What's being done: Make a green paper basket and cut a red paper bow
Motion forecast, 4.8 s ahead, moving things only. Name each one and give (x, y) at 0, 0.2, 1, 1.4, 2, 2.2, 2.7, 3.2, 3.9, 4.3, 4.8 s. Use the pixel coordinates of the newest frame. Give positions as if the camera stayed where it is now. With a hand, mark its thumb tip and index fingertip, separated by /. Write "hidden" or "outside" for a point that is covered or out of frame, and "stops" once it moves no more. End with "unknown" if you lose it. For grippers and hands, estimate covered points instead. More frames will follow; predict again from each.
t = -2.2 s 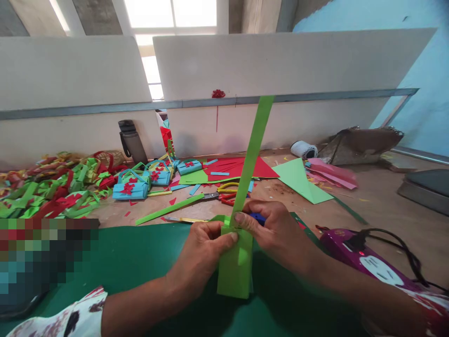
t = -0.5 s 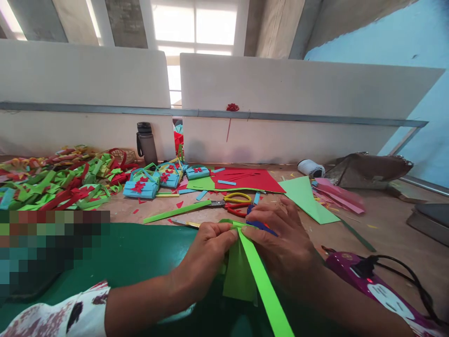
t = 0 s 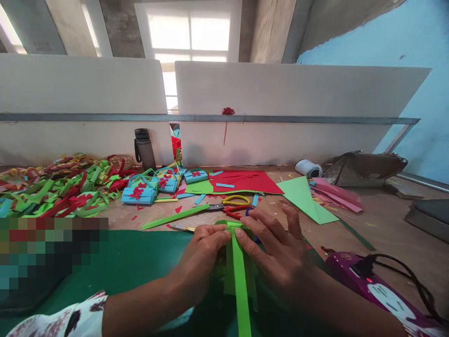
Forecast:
green folded paper basket: (237, 260) (236, 257) (230, 245) (226, 241) (225, 240) (225, 239) (223, 240) (225, 240) stops
long green paper strip: (241, 284) (239, 282) (233, 283) (229, 279) (227, 275) (227, 274) (225, 274) (229, 276) stops
left hand: (237, 234)/(238, 242) (236, 232)/(237, 242) (240, 228)/(238, 231) (237, 228)/(237, 230) (233, 232)/(234, 232) (234, 233)/(235, 234) (233, 234)/(233, 234) (234, 229)/(237, 233) (233, 229)/(233, 236) (236, 228)/(237, 234) (232, 223)/(235, 233)
right hand: (255, 245)/(238, 236) (255, 248)/(236, 238) (248, 244)/(231, 241) (246, 247)/(229, 243) (242, 254)/(227, 246) (242, 257)/(227, 246) (242, 257)/(228, 247) (243, 251)/(228, 243) (244, 246)/(229, 242) stops

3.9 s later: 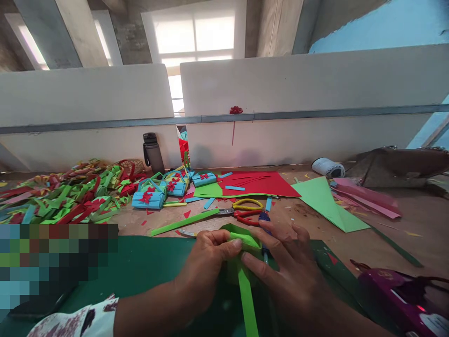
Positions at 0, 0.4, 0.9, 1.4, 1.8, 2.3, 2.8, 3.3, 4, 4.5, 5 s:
green folded paper basket: (240, 253) (239, 253) (240, 253) (247, 256) (253, 263) (258, 266) (260, 268) (258, 261) (263, 273) (261, 271) (255, 253)
long green paper strip: (247, 298) (243, 296) (244, 296) (254, 297) (265, 308) (270, 311) (267, 314) (265, 317) (271, 318) (271, 316) (257, 316)
left hand: (246, 242)/(247, 250) (250, 241)/(250, 247) (245, 235)/(248, 245) (247, 234)/(250, 226) (252, 236)/(253, 227) (257, 237)/(258, 228) (263, 238)/(259, 232) (261, 234)/(255, 231) (263, 237)/(262, 238) (265, 238)/(256, 235) (264, 234)/(252, 235)
right hand: (260, 262)/(241, 256) (260, 265)/(241, 255) (261, 264)/(242, 255) (266, 259)/(249, 253) (273, 274)/(252, 261) (280, 277)/(257, 262) (276, 284)/(255, 270) (281, 293)/(253, 273) (284, 284)/(258, 265) (279, 285)/(256, 267) (285, 301)/(255, 275)

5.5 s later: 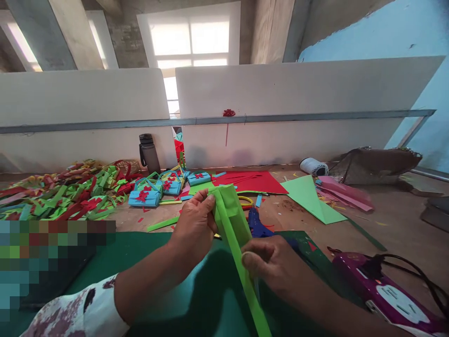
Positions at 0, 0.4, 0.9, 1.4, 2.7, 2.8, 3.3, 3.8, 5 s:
green folded paper basket: (230, 215) (232, 213) (230, 211) (230, 209) (231, 215) (230, 214) (229, 209) (220, 205) (190, 178)
long green paper strip: (247, 281) (256, 273) (259, 267) (263, 264) (263, 266) (264, 265) (266, 261) (253, 250) (216, 207)
scissors with red and yellow handles: (244, 203) (244, 203) (244, 203) (244, 203) (244, 203) (244, 203) (244, 203) (244, 203) (226, 202)
left hand: (220, 194)/(216, 188) (228, 200)/(231, 204) (222, 199)/(225, 198) (222, 200)/(226, 200) (219, 193)/(228, 196) (224, 197)/(231, 200) (243, 225)/(242, 232) (240, 225)/(231, 241) (202, 190)/(198, 195)
right hand: (238, 250)/(247, 273) (241, 251)/(249, 265) (238, 241)/(244, 260) (238, 237)/(244, 253) (240, 241)/(246, 256) (240, 240)/(247, 255) (242, 236)/(248, 252) (240, 240)/(246, 258) (229, 211)/(228, 205)

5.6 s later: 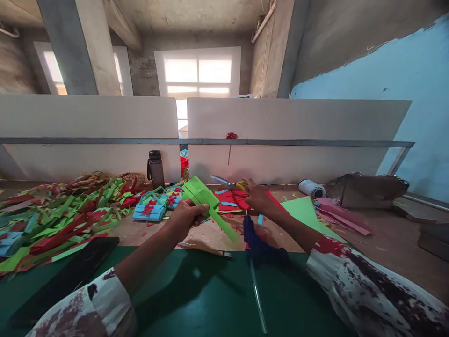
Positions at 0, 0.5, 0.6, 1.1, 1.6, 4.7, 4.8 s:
green folded paper basket: (200, 196) (203, 199) (204, 198) (195, 192) (200, 192) (241, 216) (242, 216)
long green paper strip: (224, 227) (227, 233) (226, 236) (206, 228) (214, 227) (265, 307) (265, 308)
scissors with red and yellow handles: (237, 188) (264, 182) (260, 198) (269, 250) (267, 229) (259, 206) (259, 206)
left hand: (211, 207)/(207, 211) (214, 212)/(212, 216) (213, 213)/(211, 217) (204, 209)/(199, 209) (207, 207)/(202, 210) (240, 237)/(249, 240) (240, 237)/(249, 237)
right hand: (236, 190)/(236, 183) (250, 182)/(255, 169) (248, 203)/(248, 188) (278, 290)/(261, 249) (253, 224)/(262, 218) (250, 208)/(241, 218) (245, 209)/(241, 217)

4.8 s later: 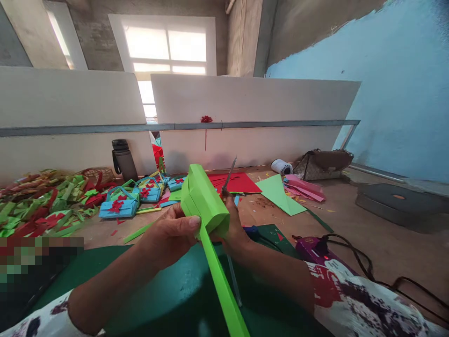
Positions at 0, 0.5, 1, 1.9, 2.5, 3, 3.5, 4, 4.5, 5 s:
green folded paper basket: (204, 199) (184, 187) (182, 199) (188, 208) (189, 209) (188, 209) (187, 208) (185, 187) (191, 195) (196, 202)
long green paper strip: (223, 286) (201, 236) (185, 248) (183, 267) (184, 262) (183, 265) (161, 306) stops
scissors with red and yellow handles: (227, 187) (228, 207) (233, 245) (223, 246) (224, 246) (223, 246) (225, 252) (188, 272) (197, 265) (197, 265)
left hand: (201, 221)/(213, 220) (187, 201)/(192, 198) (181, 216)/(178, 216) (185, 228)/(177, 230) (185, 229)/(175, 232) (185, 229)/(174, 232) (185, 227)/(175, 229) (191, 204)/(190, 207) (198, 210)/(196, 210) (204, 213)/(204, 210)
right hand: (216, 191)/(213, 200) (216, 200)/(219, 197) (246, 266)/(245, 264) (242, 267)/(237, 265) (243, 272)/(233, 266) (237, 275)/(234, 269) (242, 280)/(237, 275) (202, 277)/(194, 260) (237, 228)/(236, 227) (220, 210)/(218, 206)

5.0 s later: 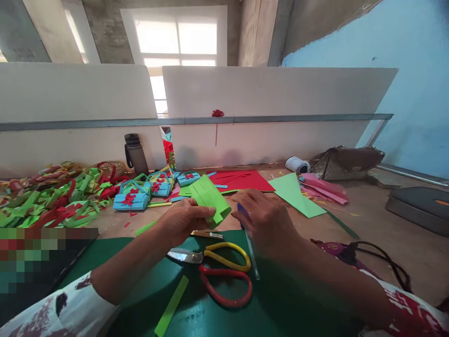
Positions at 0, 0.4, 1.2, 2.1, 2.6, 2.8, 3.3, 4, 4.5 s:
green folded paper basket: (210, 199) (206, 198) (212, 208) (220, 223) (217, 234) (216, 236) (216, 235) (214, 238) (212, 239)
left hand: (219, 211)/(217, 208) (223, 214)/(220, 219) unknown
right hand: (235, 209)/(232, 204) (235, 209)/(234, 212) (237, 221)/(227, 220) (247, 211)/(236, 210) (248, 224)/(233, 223) (247, 224)/(234, 225) (246, 226)/(231, 227) (243, 227)/(230, 226) (242, 227)/(229, 223)

